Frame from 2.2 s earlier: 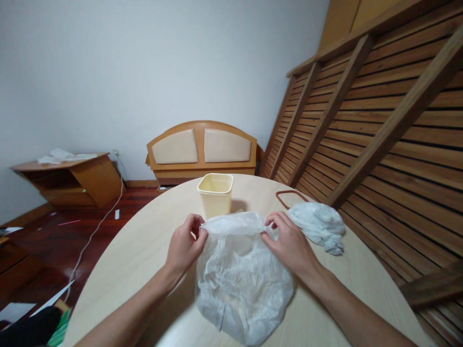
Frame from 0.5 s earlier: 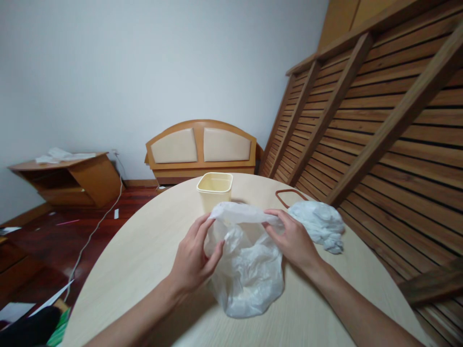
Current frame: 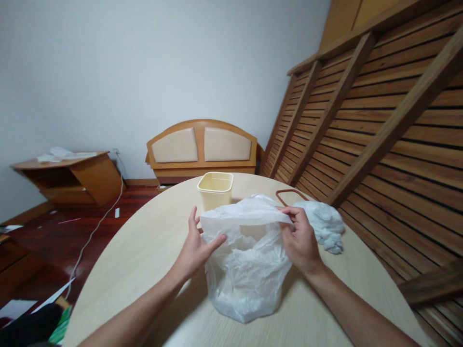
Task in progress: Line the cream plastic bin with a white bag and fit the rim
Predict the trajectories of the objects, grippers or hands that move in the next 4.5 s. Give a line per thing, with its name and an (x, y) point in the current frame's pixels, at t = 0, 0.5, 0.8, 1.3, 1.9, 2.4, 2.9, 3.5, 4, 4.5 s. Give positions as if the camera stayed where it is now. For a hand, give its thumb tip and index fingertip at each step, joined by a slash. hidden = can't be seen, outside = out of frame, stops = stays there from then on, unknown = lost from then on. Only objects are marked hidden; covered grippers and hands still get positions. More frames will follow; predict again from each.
translucent white plastic bag: (246, 258) (243, 265) (241, 263) (240, 243) (234, 255) (250, 268) (267, 290) (266, 267) (256, 265) (273, 295)
left hand: (223, 232)/(194, 206) (217, 233)/(209, 215) (218, 241)/(220, 217) (193, 228)/(197, 202) (190, 228)/(202, 213) (212, 244)/(222, 243) (233, 269)/(237, 270) (224, 254)/(234, 252) (210, 235)/(223, 225) (231, 257)/(248, 252)
right hand: (279, 219)/(279, 212) (275, 222)/(273, 211) (256, 238)/(253, 213) (285, 221)/(277, 214) (278, 232)/(268, 225) (278, 218)/(272, 225) (257, 230)/(251, 225) (280, 206)/(281, 214) (268, 225)/(269, 218) (258, 237)/(257, 235)

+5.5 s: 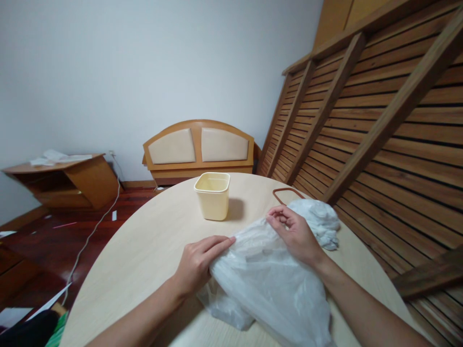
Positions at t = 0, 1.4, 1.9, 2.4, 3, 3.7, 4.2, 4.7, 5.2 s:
translucent white plastic bag: (266, 283) (266, 293) (265, 299) (263, 299) (258, 303) (239, 276) (227, 269) (223, 242) (228, 247)
left hand: (221, 250)/(236, 240) (225, 274)/(248, 251) (239, 262)/(235, 244) (232, 249)/(234, 257) (235, 260)/(236, 259) (195, 213)/(194, 215) (178, 208)/(177, 213) (171, 208)/(170, 211) (201, 240)/(194, 233)
right hand: (267, 216)/(266, 218) (252, 234)/(248, 233) (246, 242)/(248, 239) (253, 233)/(250, 231) (247, 242)/(245, 244) (263, 223)/(251, 227) (266, 241)/(262, 241) (278, 208)/(280, 204) (269, 268)/(256, 224)

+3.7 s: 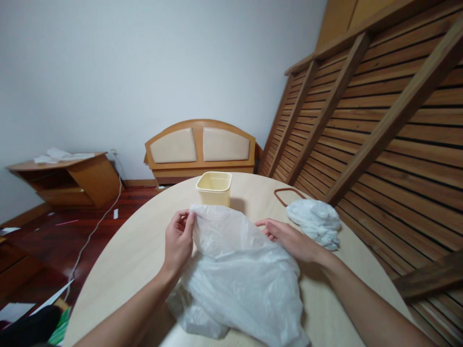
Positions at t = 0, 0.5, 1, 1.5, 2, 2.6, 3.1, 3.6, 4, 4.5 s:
translucent white plastic bag: (240, 276) (228, 268) (225, 242) (230, 246) (222, 246) (223, 251) (234, 260) (235, 263) (236, 251) (248, 245)
left hand: (197, 212)/(196, 214) (180, 207)/(179, 212) (174, 207)/(173, 210) (203, 239)/(196, 232) (182, 215)/(180, 221) (201, 236)/(204, 234) (205, 233)/(205, 234) (211, 246)/(209, 239) (195, 230)/(194, 220) (231, 265)/(236, 243)
right hand: (264, 223)/(253, 227) (267, 241)/(263, 241) (280, 209)/(282, 204) (270, 268)/(257, 224) (269, 229)/(264, 229) (261, 257)/(252, 220) (281, 212)/(269, 207) (272, 220)/(276, 197) (288, 211)/(282, 198) (278, 193)/(276, 182)

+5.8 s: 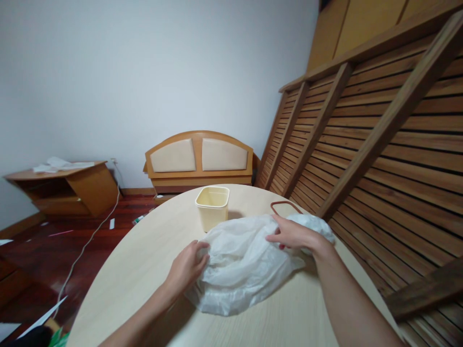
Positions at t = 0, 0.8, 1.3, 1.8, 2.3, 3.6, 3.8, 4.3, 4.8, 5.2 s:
translucent white plastic bag: (242, 263) (235, 197) (225, 195) (234, 205) (241, 215) (234, 214) (232, 218) (234, 223) stops
cream plastic bin: (213, 207) (213, 207) (213, 207) (226, 217) (239, 231) (233, 229) (232, 232) stops
left hand: (206, 255)/(210, 246) (203, 200)/(200, 178) (208, 200)/(199, 185) (212, 210)/(211, 197) (226, 216)/(224, 203) (215, 210)/(208, 196) (214, 211)/(208, 198) (219, 216)/(214, 205) (220, 216)/(217, 207) (220, 216)/(216, 209)
right hand: (268, 241)/(263, 229) (282, 197)/(276, 184) (260, 209)/(256, 187) (261, 210)/(255, 189) (262, 203)/(275, 201) (257, 200)/(252, 194) (250, 205)/(246, 201) (254, 202)/(249, 196) (259, 214)/(260, 220) (254, 218)/(259, 226)

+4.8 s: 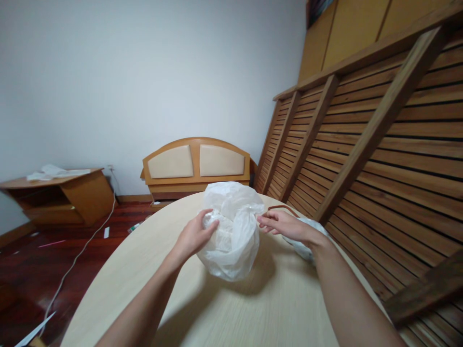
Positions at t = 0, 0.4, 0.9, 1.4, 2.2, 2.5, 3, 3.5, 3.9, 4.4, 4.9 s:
translucent white plastic bag: (231, 230) (230, 230) (235, 224) (230, 235) (236, 243) (241, 253) (238, 271) (228, 278) (235, 276) stops
cream plastic bin: (228, 239) (228, 239) hidden hidden (231, 255) (238, 269) (237, 283) (227, 287) (234, 285) (237, 283) (237, 282)
left hand: (217, 221)/(213, 212) (217, 221)/(213, 214) (215, 218)/(210, 213) (204, 214)/(201, 214) (237, 243)/(247, 241) (248, 256)/(263, 253) (230, 228)/(221, 200) (212, 232)/(214, 229) (229, 236)/(221, 211) (213, 235)/(220, 230) (223, 237)/(224, 227)
right hand: (254, 218)/(256, 224) (250, 222)/(255, 230) (262, 217)/(262, 220) (269, 235)/(265, 230) (259, 204)/(258, 198) (250, 219)/(250, 206) (247, 222)/(241, 211) (236, 233)/(226, 217) (246, 225)/(234, 210) (246, 223)/(236, 214) (243, 221)/(239, 217)

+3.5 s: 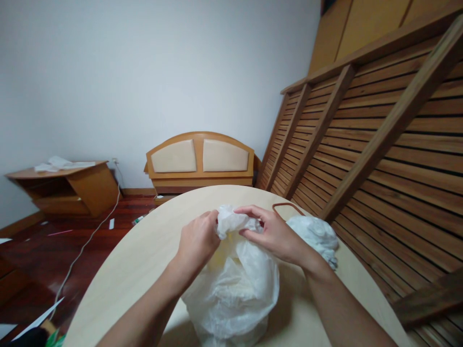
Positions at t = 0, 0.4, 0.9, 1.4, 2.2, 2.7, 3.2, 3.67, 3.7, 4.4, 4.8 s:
translucent white plastic bag: (234, 278) (241, 276) (244, 278) (243, 278) (240, 280) (246, 289) (237, 278) (235, 263) (235, 263) (242, 275) (252, 274)
cream plastic bin: (234, 287) (241, 286) (243, 283) (243, 282) (240, 276) (241, 279) (239, 271) (234, 256) (233, 256) (240, 263) (248, 271)
left hand: (217, 229)/(220, 226) (235, 234)/(227, 207) (219, 232)/(226, 227) (228, 234)/(229, 225) (222, 229)/(223, 226) (229, 234)/(230, 229) (219, 228)/(219, 226) (216, 219)/(211, 224) (218, 219)/(211, 224) (220, 229)/(228, 218) (226, 233)/(229, 211)
right hand: (244, 231)/(233, 214) (254, 223)/(241, 207) (253, 221)/(242, 211) (250, 219)/(246, 215) (238, 247)/(234, 250) unknown

